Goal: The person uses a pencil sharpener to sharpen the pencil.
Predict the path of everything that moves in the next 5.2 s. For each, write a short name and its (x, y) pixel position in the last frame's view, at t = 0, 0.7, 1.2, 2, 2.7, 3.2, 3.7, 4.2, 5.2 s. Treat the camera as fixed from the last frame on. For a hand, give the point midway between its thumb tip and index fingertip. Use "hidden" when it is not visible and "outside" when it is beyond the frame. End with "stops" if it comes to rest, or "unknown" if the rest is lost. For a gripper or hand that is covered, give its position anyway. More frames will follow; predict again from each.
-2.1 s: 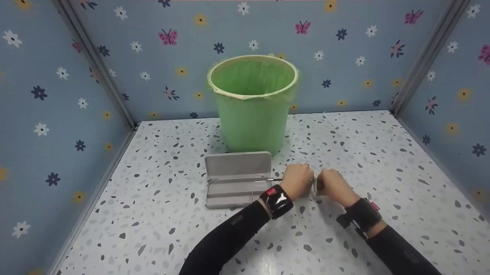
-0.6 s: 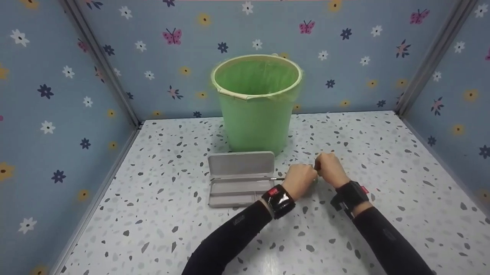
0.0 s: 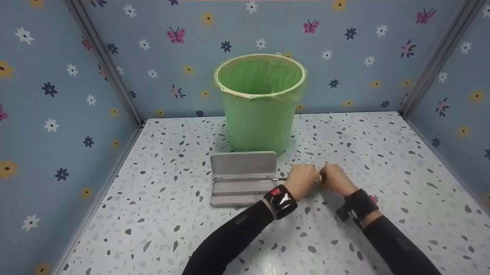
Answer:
right hand: (315, 179) (320, 187) (320, 175) (315, 162) (314, 162) (314, 164) (315, 181) (318, 189) (317, 162)

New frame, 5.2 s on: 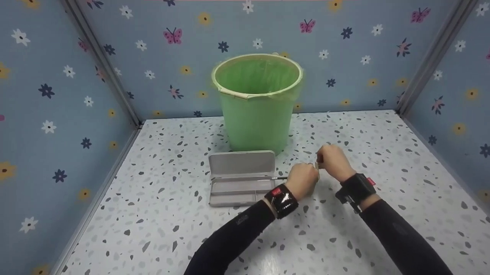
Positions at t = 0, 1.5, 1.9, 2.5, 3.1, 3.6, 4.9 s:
right hand: (315, 161) (318, 185) (318, 174) (315, 161) (314, 169) (315, 182) (317, 167)

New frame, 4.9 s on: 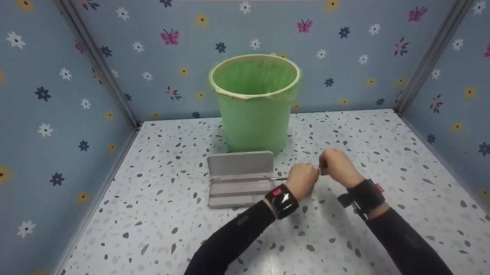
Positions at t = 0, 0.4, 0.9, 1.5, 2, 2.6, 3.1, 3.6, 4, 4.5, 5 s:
right hand: (316, 167) (313, 161) (311, 165) (313, 176) (313, 186) (317, 176) (315, 163) (313, 164) (314, 170) (312, 184) (318, 182)

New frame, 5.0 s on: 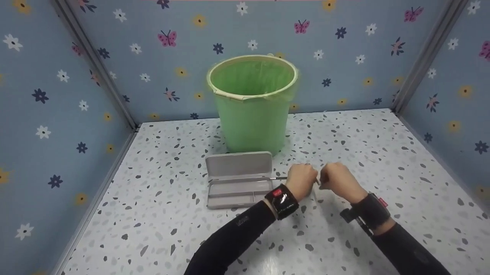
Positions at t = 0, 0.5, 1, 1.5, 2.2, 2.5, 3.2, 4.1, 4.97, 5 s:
right hand: (316, 182) (316, 170) (313, 161) (311, 169) (311, 187) (315, 187) (315, 172) (312, 169) (315, 184) (315, 183)

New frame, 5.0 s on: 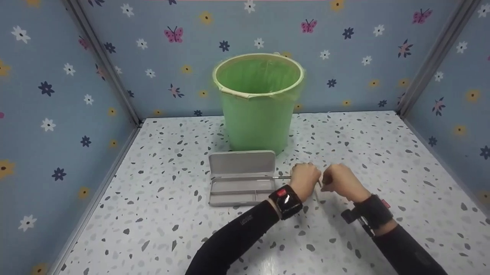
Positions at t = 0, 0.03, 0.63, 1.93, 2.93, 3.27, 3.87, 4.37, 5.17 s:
right hand: (318, 184) (318, 183) (317, 162) (313, 171) (318, 185) (320, 171) (313, 162) unknown

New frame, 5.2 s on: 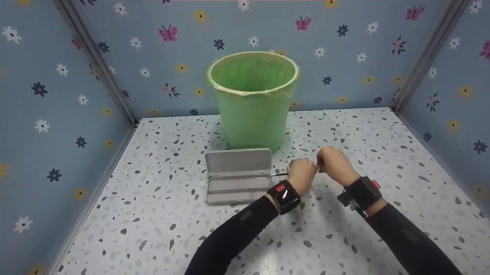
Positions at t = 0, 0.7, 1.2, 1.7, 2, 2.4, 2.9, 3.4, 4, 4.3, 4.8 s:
right hand: (315, 164) (306, 162) (312, 180) (315, 176) (313, 161) (309, 157) (311, 176) (313, 182) (313, 160) (310, 156) (308, 169)

